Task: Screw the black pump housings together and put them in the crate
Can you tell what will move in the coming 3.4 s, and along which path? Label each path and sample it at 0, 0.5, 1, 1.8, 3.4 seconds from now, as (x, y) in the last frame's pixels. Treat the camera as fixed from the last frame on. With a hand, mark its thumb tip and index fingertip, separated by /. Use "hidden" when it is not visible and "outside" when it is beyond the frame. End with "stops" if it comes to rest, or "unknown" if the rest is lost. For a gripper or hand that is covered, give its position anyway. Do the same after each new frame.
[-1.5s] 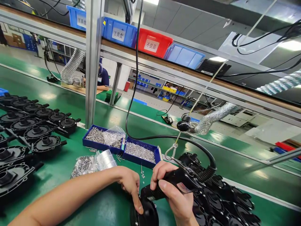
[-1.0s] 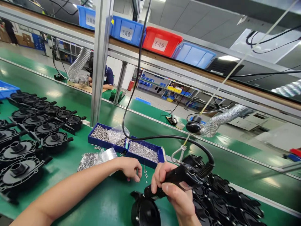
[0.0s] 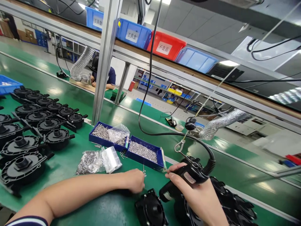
black electric screwdriver: (182, 180) (187, 185) (192, 190) (183, 183) (226, 198)
black pump housing: (151, 210) (159, 215) outside outside outside
left hand: (139, 188)/(139, 190) (139, 197)/(136, 199) (145, 217)/(139, 204) (146, 217)/(142, 208) outside/(149, 202)
right hand: (170, 171)/(172, 173) (171, 179)/(172, 178) (180, 197)/(178, 187) (169, 176)/(172, 175) (208, 187)/(212, 186)

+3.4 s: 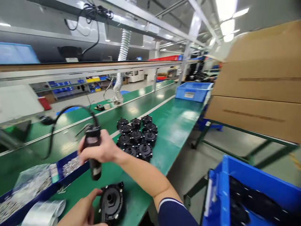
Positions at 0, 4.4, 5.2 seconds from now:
black pump housing: (111, 203) hidden (124, 164)
black pump housing: hidden outside (103, 195)
left hand: (107, 220)/(105, 192) outside (98, 177)/(95, 178)

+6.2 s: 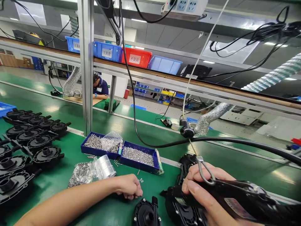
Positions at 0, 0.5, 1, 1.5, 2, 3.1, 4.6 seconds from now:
black electric screwdriver: (221, 198) (197, 186) (174, 178) (166, 175) (162, 173) (165, 173) (169, 179)
black pump housing: (146, 215) (146, 215) (146, 216) (145, 214) (145, 214) (142, 209) (140, 207)
left hand: (139, 197)/(137, 198) (141, 204)/(137, 202) (148, 218)/(138, 206) (145, 210)/(135, 202) (145, 213)/(138, 201) (136, 184)/(135, 187) (129, 212)/(125, 194)
right hand: (192, 179)/(198, 179) (173, 173)/(177, 173) (160, 172)/(163, 170) (153, 169)/(156, 169) (147, 176)/(151, 175) (151, 172)/(151, 169) (152, 178)/(154, 176)

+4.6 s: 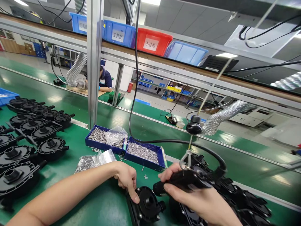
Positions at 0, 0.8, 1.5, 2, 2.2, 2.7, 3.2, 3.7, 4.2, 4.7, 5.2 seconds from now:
black electric screwdriver: (181, 182) (174, 180) (176, 183) (163, 174) (162, 174) (174, 176) (158, 157) stops
black pump housing: (146, 205) (149, 208) (151, 211) (153, 212) (153, 213) (154, 218) (154, 216) (142, 213) (137, 207) (133, 207) (140, 205)
left hand: (135, 211)/(130, 191) (138, 214)/(137, 191) (137, 213)/(136, 191) (140, 217)/(137, 195) (142, 219)/(137, 195) (144, 221)/(138, 196) (142, 220)/(136, 196) (140, 220)/(135, 198) (141, 220)/(134, 198) (138, 218)/(133, 195) unknown
right hand: (165, 182)/(166, 179) (158, 175)/(161, 175) (165, 186)/(166, 186) (156, 174)/(156, 174) (155, 172)/(156, 172) (164, 170)/(165, 169) (157, 174)/(164, 179) (147, 195)/(143, 198) (149, 192)/(148, 199) (152, 200)/(146, 194) (144, 190)/(141, 188)

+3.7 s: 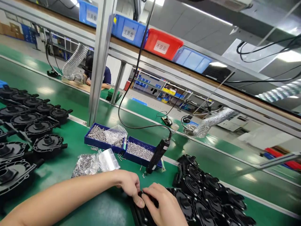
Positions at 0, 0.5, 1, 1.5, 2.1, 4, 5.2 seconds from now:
black electric screwdriver: (158, 156) (158, 156) (158, 156) (158, 156) (156, 155) (171, 175) (159, 158)
black pump housing: (145, 212) (136, 201) (132, 201) (142, 201) (153, 201) (169, 213) hidden
right hand: (147, 194)/(143, 196) (149, 191)/(148, 197) (151, 198)/(146, 192) (145, 189)/(142, 187) (153, 149)/(156, 149) (164, 175)/(166, 169) (155, 167)/(167, 168)

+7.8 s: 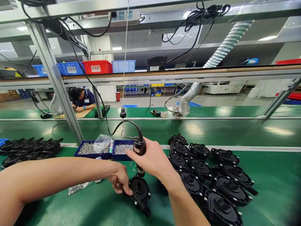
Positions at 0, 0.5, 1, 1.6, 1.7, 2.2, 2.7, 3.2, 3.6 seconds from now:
black electric screwdriver: (140, 154) (142, 156) (139, 155) (127, 154) (128, 154) (128, 152) (128, 151) (133, 152) (132, 152)
black pump housing: (140, 191) (138, 192) (134, 190) (127, 185) (126, 185) (126, 184) stops
left hand: (134, 204)/(129, 189) (132, 202)/(128, 191) (131, 198)/(126, 189) (132, 194)/(127, 188) (131, 194)/(127, 187) (130, 190)/(128, 185) (130, 174)/(131, 175) (124, 182)/(125, 184) (127, 190)/(126, 189)
right hand: (130, 150)/(140, 153) (132, 156)/(138, 152) (129, 155)/(131, 153) (120, 151)/(124, 149) (120, 151)/(125, 149) (120, 157)/(125, 152) (118, 164)/(122, 156) (125, 145)/(129, 146) (123, 146)/(127, 149)

